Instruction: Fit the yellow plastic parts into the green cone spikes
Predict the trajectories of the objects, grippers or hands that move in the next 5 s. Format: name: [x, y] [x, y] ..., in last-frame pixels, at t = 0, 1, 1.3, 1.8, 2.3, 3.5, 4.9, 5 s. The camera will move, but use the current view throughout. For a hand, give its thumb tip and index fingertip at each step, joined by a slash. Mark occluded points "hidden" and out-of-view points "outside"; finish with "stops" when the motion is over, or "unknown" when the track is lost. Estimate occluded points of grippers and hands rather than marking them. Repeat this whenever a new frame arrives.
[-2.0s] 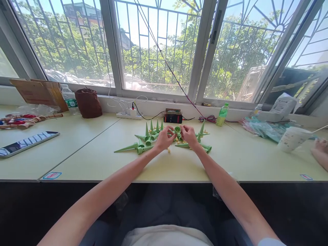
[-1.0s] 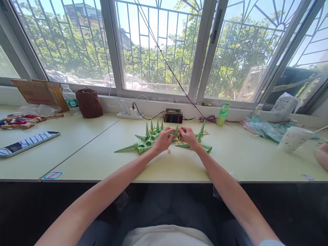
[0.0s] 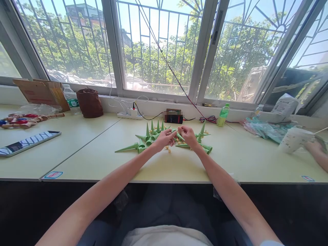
green cone spike: [177, 135] [174, 133] [176, 133] [175, 129] [175, 129] [172, 130] [167, 126] [167, 126]
left hand: [179, 132]/[176, 134] [175, 126]/[173, 131] [179, 131]/[174, 130] [178, 135]/[174, 128] [178, 135]/[175, 127] [176, 133]/[174, 134] [171, 126]/[169, 127] [172, 127]/[169, 128]
right hand: [178, 128]/[180, 134] [176, 129]/[179, 135] [178, 128]/[180, 135] [177, 129]/[179, 134] [176, 129]/[178, 135] [172, 138]/[176, 137] [174, 146]/[173, 146] [176, 142]/[175, 142]

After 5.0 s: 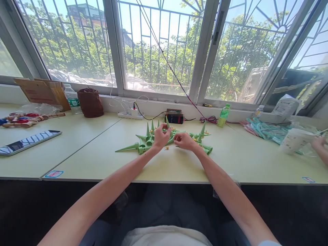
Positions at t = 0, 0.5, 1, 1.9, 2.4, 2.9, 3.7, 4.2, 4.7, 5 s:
green cone spike: [168, 126] [173, 137] [171, 137] [170, 135] [169, 135] [169, 133] stops
left hand: [172, 127]/[169, 128] [178, 141]/[177, 141] [173, 139]/[173, 140] [174, 136]/[171, 139] [174, 135]/[171, 139] [174, 134]/[171, 138] [174, 131]/[171, 135] stops
right hand: [176, 142]/[175, 142] [181, 133]/[178, 133] [180, 135]/[178, 135] [179, 137]/[177, 138] [179, 137]/[177, 138] [175, 136]/[176, 139] [175, 134]/[178, 139] [175, 131]/[180, 140] [174, 135]/[177, 138] [174, 132]/[180, 140]

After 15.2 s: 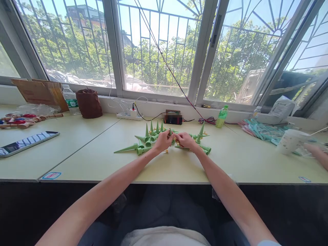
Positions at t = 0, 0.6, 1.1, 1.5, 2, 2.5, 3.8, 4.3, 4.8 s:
green cone spike: [170, 134] [168, 133] [169, 133] [171, 133] [172, 134] [166, 127] [158, 128] hidden hidden
left hand: [175, 134]/[174, 137] [176, 132]/[172, 136] [175, 133]/[173, 136] [176, 136]/[175, 135] [176, 136]/[176, 136] [171, 128]/[170, 128] [163, 129]/[162, 126] [172, 143]/[171, 141] [172, 136]/[173, 132]
right hand: [174, 135]/[177, 142] [175, 134]/[179, 141] [175, 135]/[179, 142] [177, 134]/[180, 141] [178, 133]/[182, 141] [179, 130]/[181, 139] [177, 132]/[180, 139] stops

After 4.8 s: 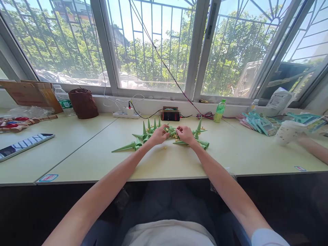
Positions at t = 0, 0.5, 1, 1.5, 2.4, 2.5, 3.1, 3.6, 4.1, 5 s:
green cone spike: [181, 143] [181, 143] [181, 143] [181, 143] [181, 143] [181, 143] [181, 143] [180, 141] [178, 130] [179, 131]
left hand: [170, 133]/[170, 129] [168, 128]/[169, 122] [170, 130]/[169, 124] [169, 137]/[171, 132] [170, 133]/[170, 128] stops
right hand: [176, 130]/[175, 132] [178, 135]/[174, 134] [178, 135]/[173, 134] [179, 132]/[174, 131] [182, 133]/[181, 134] [183, 134]/[183, 135] [184, 139]/[184, 137] [180, 136]/[182, 135] [183, 123]/[182, 124] [182, 127]/[182, 126]

